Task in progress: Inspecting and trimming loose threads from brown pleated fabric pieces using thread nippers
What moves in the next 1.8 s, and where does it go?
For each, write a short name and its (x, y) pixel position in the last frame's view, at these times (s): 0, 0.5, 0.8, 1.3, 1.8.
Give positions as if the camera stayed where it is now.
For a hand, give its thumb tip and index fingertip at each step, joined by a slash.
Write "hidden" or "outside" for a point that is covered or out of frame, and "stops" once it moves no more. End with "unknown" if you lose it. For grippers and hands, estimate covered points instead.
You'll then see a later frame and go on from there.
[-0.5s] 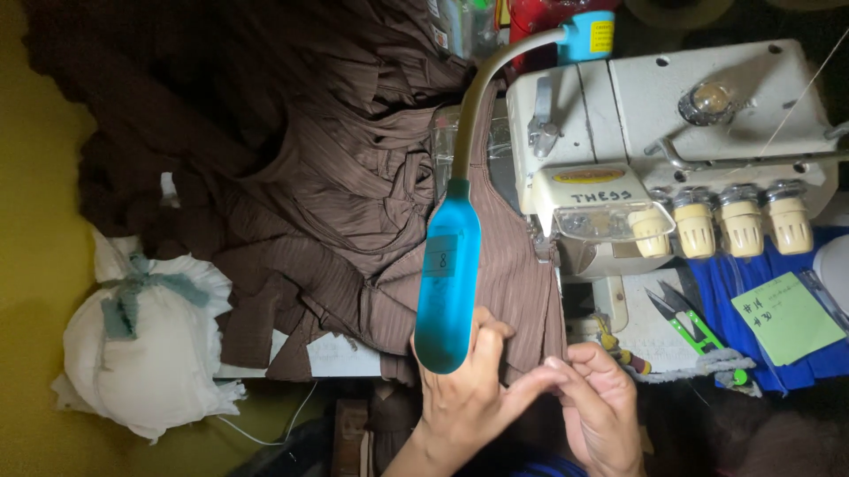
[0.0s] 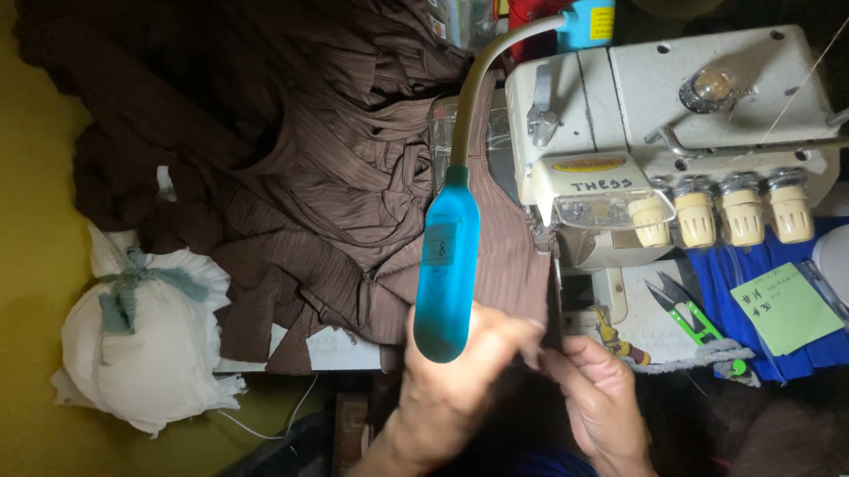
left hand: (494, 340)/(534, 325) (529, 366)/(539, 360) (525, 379)/(539, 368) (542, 396)/(549, 378) (517, 318)/(540, 309)
right hand: (551, 359)/(552, 347) (566, 370)/(557, 350) (565, 374)/(553, 353) (565, 382)/(554, 356) (549, 374)/(545, 362)

